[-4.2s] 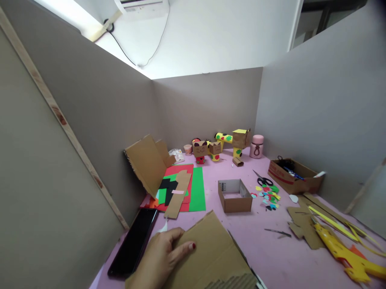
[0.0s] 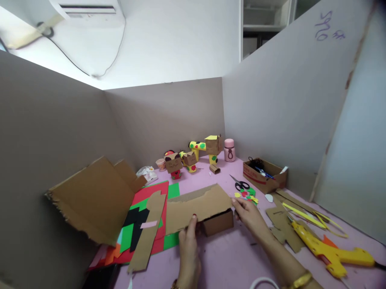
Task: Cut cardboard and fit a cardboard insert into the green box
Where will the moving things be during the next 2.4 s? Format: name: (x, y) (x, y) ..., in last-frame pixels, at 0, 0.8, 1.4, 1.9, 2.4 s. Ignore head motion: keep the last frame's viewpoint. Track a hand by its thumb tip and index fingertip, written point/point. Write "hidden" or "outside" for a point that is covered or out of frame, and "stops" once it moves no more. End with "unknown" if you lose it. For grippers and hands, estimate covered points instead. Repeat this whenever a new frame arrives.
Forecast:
left hand: (196, 214)/(193, 211) (200, 218)/(201, 221) (201, 217)/(200, 220) (201, 217)/(200, 219) (202, 216)/(200, 216)

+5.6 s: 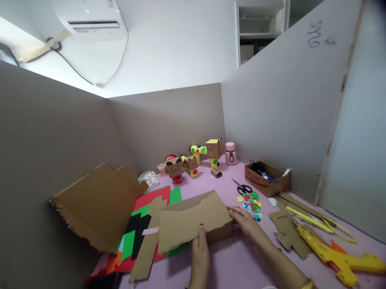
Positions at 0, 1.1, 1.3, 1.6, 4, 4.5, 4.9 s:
cardboard sheet with green printed back: (194, 220) (194, 219) (194, 219) (187, 215) (193, 219) (194, 222) (194, 225)
small open cardboard box frame: (218, 232) (218, 232) (218, 233) (212, 234) (209, 223) (208, 223) (205, 225)
left hand: (201, 227)/(204, 222) (199, 225)/(202, 220) (197, 227)/(200, 222) (192, 223)/(196, 219) (186, 224)/(178, 221) (183, 219)/(188, 213) (183, 219)/(182, 217)
right hand: (229, 209)/(222, 211) (227, 211)/(220, 213) (227, 211)/(219, 210) (224, 211)/(218, 206) (222, 242)/(208, 244) (223, 243)/(206, 249) (219, 242)/(203, 243)

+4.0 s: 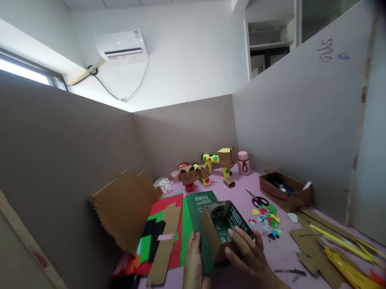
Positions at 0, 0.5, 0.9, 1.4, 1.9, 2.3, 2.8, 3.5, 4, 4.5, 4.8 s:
cardboard sheet with green printed back: (208, 226) (209, 229) (210, 232) (221, 206) (208, 216) (200, 208) (231, 220) (248, 228) (246, 230) (227, 219) (223, 220)
small open cardboard box frame: (224, 231) (223, 231) (221, 233) (240, 241) (235, 244) (231, 246) (205, 223) (221, 226) (225, 227) (220, 230) (214, 234)
left hand: (201, 231)/(193, 228) (199, 225)/(203, 220) (198, 225)/(196, 223) (215, 231)/(212, 227) (221, 237)/(208, 225) (218, 238)/(195, 221) (207, 240)/(192, 223) (232, 246)/(232, 231) (230, 250)/(236, 231) unknown
right hand: (238, 252)/(224, 253) (239, 253)/(222, 257) (235, 253)/(219, 250) (246, 221)/(256, 205) (235, 235)/(238, 215) (244, 226)/(234, 216) (224, 255)/(224, 231) (237, 233)/(246, 231) (241, 230)/(246, 229) (241, 227)/(233, 225) (236, 233)/(231, 222)

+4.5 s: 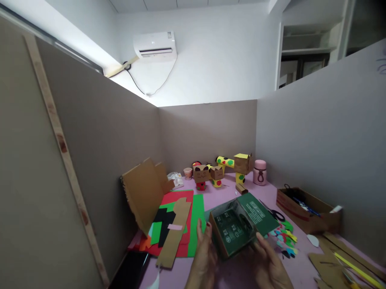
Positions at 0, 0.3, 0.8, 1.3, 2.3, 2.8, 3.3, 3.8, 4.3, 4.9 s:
cardboard sheet with green printed back: (241, 221) (237, 221) (239, 220) (245, 221) (239, 215) (231, 202) (147, 222) (233, 201) (248, 207) (253, 207)
small open cardboard box frame: (232, 230) (226, 233) (236, 238) (242, 239) (228, 230) (212, 224) (212, 224) (212, 225) (220, 229) (225, 232)
right hand: (256, 232)/(246, 228) (251, 236)/(244, 225) (265, 231)/(268, 217) (256, 232)/(250, 222) (280, 225)/(275, 217) (269, 225)/(252, 220) (264, 230)/(246, 227) (244, 261)/(246, 256) (249, 245)/(248, 255) (247, 239)/(245, 241)

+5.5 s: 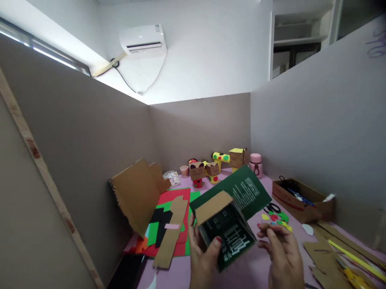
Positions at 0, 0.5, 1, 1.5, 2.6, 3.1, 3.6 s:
cardboard sheet with green printed back: (231, 205) (240, 214) (239, 215) (239, 206) (244, 218) (242, 218) (250, 228)
small open cardboard box frame: (224, 230) (238, 236) (236, 237) (224, 230) (227, 232) (230, 234) (238, 241)
left hand: (218, 234)/(195, 213) (237, 252)/(206, 221) (233, 245)/(204, 220) (213, 226)/(203, 213) (214, 226)/(212, 219) (219, 230)/(204, 213) (228, 238)/(211, 216)
right hand: (271, 229)/(270, 227) (258, 231)/(263, 221) (255, 230)/(249, 218) (281, 221)/(284, 217) (257, 222)/(254, 227) (292, 221)/(293, 217) (255, 224)/(246, 212)

